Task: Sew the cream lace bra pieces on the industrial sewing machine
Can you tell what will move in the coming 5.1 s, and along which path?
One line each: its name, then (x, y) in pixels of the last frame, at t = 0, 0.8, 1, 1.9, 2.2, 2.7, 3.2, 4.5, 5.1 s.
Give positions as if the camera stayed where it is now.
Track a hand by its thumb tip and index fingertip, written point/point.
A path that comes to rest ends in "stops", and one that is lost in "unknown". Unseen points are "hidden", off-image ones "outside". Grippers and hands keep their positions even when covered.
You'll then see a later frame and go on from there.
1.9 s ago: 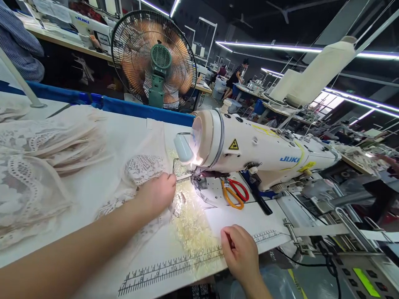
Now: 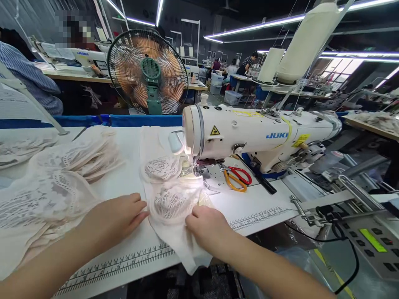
cream lace bra piece: (171, 191) (172, 192) (173, 187) (173, 186) (173, 183) (174, 184) (175, 183) (182, 176) (181, 169)
right hand: (194, 225)/(192, 229) (202, 227)/(198, 227) (203, 221)/(199, 222) (201, 213)/(201, 215) (201, 208)/(201, 209) (199, 220)/(196, 206) (198, 220)/(199, 201) (191, 210)/(194, 189) (210, 219)/(208, 210)

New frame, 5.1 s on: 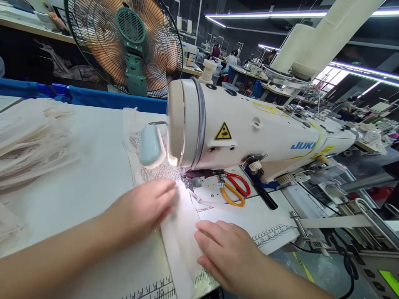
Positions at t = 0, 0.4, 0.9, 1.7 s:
cream lace bra piece: (163, 179) (160, 176) (159, 172) (145, 139)
left hand: (170, 203)/(176, 197) (182, 263)/(188, 239) (187, 247)/(180, 233) (175, 203)/(178, 209)
right hand: (199, 258)/(196, 241) (206, 257)/(202, 251) (199, 237)/(199, 234) (184, 225)/(185, 198)

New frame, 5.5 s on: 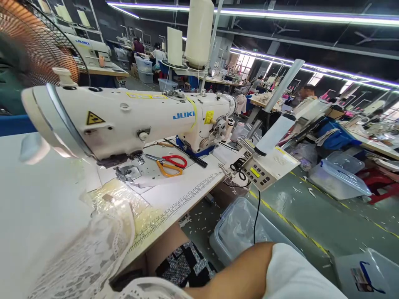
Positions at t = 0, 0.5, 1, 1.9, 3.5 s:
cream lace bra piece: hidden hidden (92, 277) (100, 283) (119, 260)

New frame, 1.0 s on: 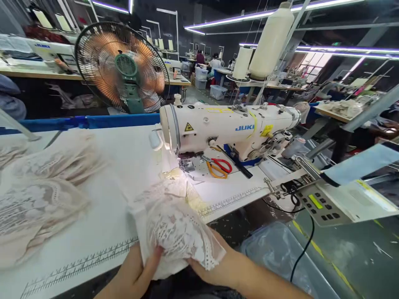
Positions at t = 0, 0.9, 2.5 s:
cream lace bra piece: (171, 224) (173, 231) (183, 222)
left hand: (164, 242)/(168, 233) (178, 274)/(172, 298) (187, 205)/(179, 217)
right hand: (185, 254)/(172, 242) (202, 275)/(216, 287) (190, 203)/(199, 207)

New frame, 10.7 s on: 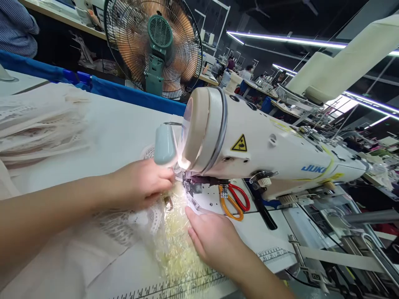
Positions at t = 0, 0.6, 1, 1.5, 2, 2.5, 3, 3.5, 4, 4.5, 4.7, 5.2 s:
cream lace bra piece: (137, 212) (136, 215) (151, 217) (158, 213) (159, 203) (163, 200) (165, 197) (169, 188) (172, 184) (171, 181) (171, 182) (167, 174)
left hand: (160, 197)/(168, 204) (172, 182)/(159, 182) (155, 209)/(161, 205) (160, 201)/(172, 193) (169, 185)/(172, 184) (163, 201)/(172, 188) (159, 214)/(167, 177) (163, 194)/(163, 167) (167, 181)/(158, 171) (168, 168)/(162, 160) (178, 225)/(178, 221) (172, 236)/(177, 234)
right hand: (191, 229)/(184, 208) (129, 290)/(139, 237) (182, 242)/(175, 232) (190, 224)/(181, 213) (188, 216)/(183, 209) (198, 231)/(187, 222) (197, 233)/(183, 207) (198, 239)/(185, 194) (204, 242)/(187, 216) (206, 250)/(188, 225) (209, 247)/(193, 238) (203, 239)/(188, 228)

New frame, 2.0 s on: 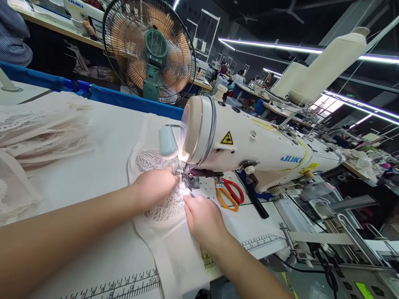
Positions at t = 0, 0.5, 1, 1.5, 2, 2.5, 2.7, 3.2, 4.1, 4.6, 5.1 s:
cream lace bra piece: (161, 198) (164, 195) (167, 192) (170, 185) (172, 181) (172, 178) (171, 178) (168, 172) (164, 154) (161, 143) (167, 145)
left hand: (169, 181)/(172, 182) (165, 195)/(172, 184) (162, 207)/(167, 175) (164, 190)/(163, 167) (168, 178)/(158, 170) (168, 167)/(162, 160) (180, 213)/(179, 212) (174, 225)/(179, 223) (168, 190)/(181, 197) (167, 179)/(174, 182) (148, 163)/(154, 150)
right hand: (188, 208)/(183, 203) (197, 220)/(187, 214) (196, 222)/(183, 202) (198, 228)/(184, 190) (202, 230)/(187, 208) (205, 236)/(188, 216) (208, 234)/(193, 227) (202, 227)/(188, 219) (194, 226)/(183, 192) (192, 233)/(183, 201) (192, 221)/(183, 206)

